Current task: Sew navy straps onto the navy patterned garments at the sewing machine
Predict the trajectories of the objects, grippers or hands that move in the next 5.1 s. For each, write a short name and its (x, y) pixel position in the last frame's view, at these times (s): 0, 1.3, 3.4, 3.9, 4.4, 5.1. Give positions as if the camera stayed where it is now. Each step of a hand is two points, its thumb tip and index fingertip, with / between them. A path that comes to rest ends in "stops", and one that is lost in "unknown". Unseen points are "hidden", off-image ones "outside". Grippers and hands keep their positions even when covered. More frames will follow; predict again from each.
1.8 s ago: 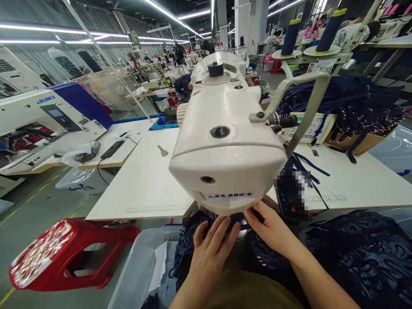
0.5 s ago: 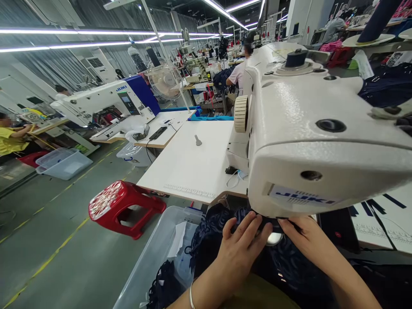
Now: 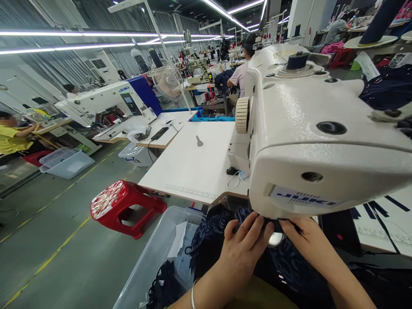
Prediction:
navy patterned garment: (278, 253) (277, 255) (307, 286) (335, 297) (307, 267) (297, 252)
navy strap: (276, 225) (274, 224) (251, 269) (218, 241) (186, 215) (272, 247)
left hand: (259, 239)/(271, 227) (260, 243)/(272, 230) (250, 263)/(234, 273) unknown
right hand: (279, 218)/(271, 218) (279, 218)/(275, 226) outside outside (349, 274)/(341, 271) (285, 256)/(277, 246)

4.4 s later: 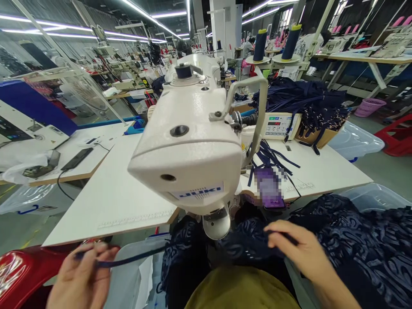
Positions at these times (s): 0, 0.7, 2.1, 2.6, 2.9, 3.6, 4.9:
navy patterned garment: (248, 245) (240, 236) (238, 237) (225, 253) (229, 257) (223, 255) (219, 249)
navy strap: (122, 259) (221, 243) (227, 249) (225, 243) (227, 246) (236, 239) (250, 258)
left hand: (114, 245)/(109, 243) (214, 248)/(218, 245) (220, 260)/(223, 255) (215, 247)/(219, 240) (228, 254)/(226, 253) (232, 256)/(233, 254) (230, 263)/(229, 251)
right hand: (272, 233)/(268, 234) (230, 246)/(223, 240) (231, 255)/(226, 248) (231, 242)/(230, 249) (229, 247)/(228, 251) (232, 247)/(229, 248) (242, 259)/(240, 267)

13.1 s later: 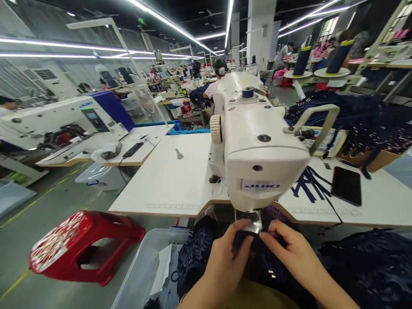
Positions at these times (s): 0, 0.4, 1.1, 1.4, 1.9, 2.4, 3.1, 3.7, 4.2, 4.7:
navy patterned garment: (259, 257) (260, 252) (263, 258) (263, 257) (265, 257) (262, 256) (266, 253) (271, 266) (256, 268) (258, 260)
left hand: (248, 239)/(248, 225) (249, 245)/(253, 234) (253, 245)/(252, 225) (253, 243)/(252, 224) (253, 242)/(252, 224) (254, 243)/(248, 223) (254, 240)/(252, 223) (260, 265)/(259, 256) (253, 278)/(250, 276) (242, 250)/(253, 234)
right hand: (261, 234)/(265, 241) (261, 217)/(263, 218) (259, 215)/(257, 219) (259, 213)/(258, 220) (259, 214)/(259, 222) (257, 215)/(255, 220) (268, 224)/(265, 223) (293, 279)/(300, 279) (258, 256)/(259, 261) (253, 220)/(258, 228)

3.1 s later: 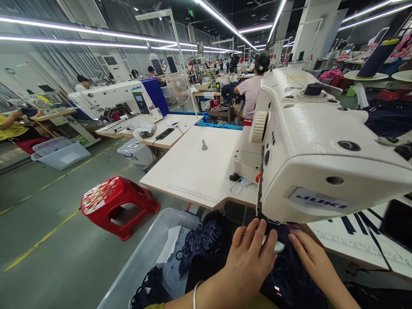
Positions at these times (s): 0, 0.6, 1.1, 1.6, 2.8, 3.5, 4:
navy patterned garment: (285, 268) (293, 285) (281, 281) (277, 273) (279, 270) (288, 262) (286, 268)
left hand: (275, 250)/(276, 233) (279, 279)/(280, 269) (278, 291)/(268, 286) (260, 256)/(275, 244) (259, 256)/(272, 232) (257, 245)/(274, 230) (259, 248)/(273, 237)
right hand: (290, 238)/(286, 236) outside (286, 270)/(285, 275) (278, 230)/(282, 239) (285, 220)/(287, 227) (308, 206)/(314, 210) (325, 219)/(323, 220)

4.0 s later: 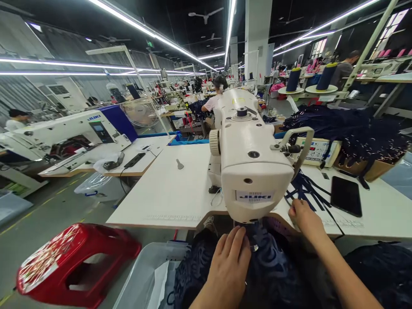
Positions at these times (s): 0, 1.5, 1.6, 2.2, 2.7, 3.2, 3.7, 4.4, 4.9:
navy patterned garment: (264, 266) (261, 270) (263, 272) (263, 271) (265, 271) (265, 268) (268, 264) (273, 258) (275, 258)
navy strap: (291, 203) (271, 225) (270, 223) (264, 225) (261, 226) (257, 228) (252, 228) hidden hidden
left hand: (239, 256)/(250, 241) (245, 259)/(250, 251) (249, 263)/(256, 252) (246, 262)/(257, 250) (247, 261)/(257, 247) (249, 256)/(258, 246) (258, 259)/(258, 237) (264, 251)/(257, 230) (264, 249)/(258, 230)
right hand: (293, 209)/(292, 209) (260, 224)/(262, 227) (258, 226)/(260, 228) (256, 224)/(256, 225) (256, 225)/(254, 222) (259, 222)/(257, 221) (254, 220)/(252, 221) (250, 221)/(247, 220) (255, 218)/(254, 224)

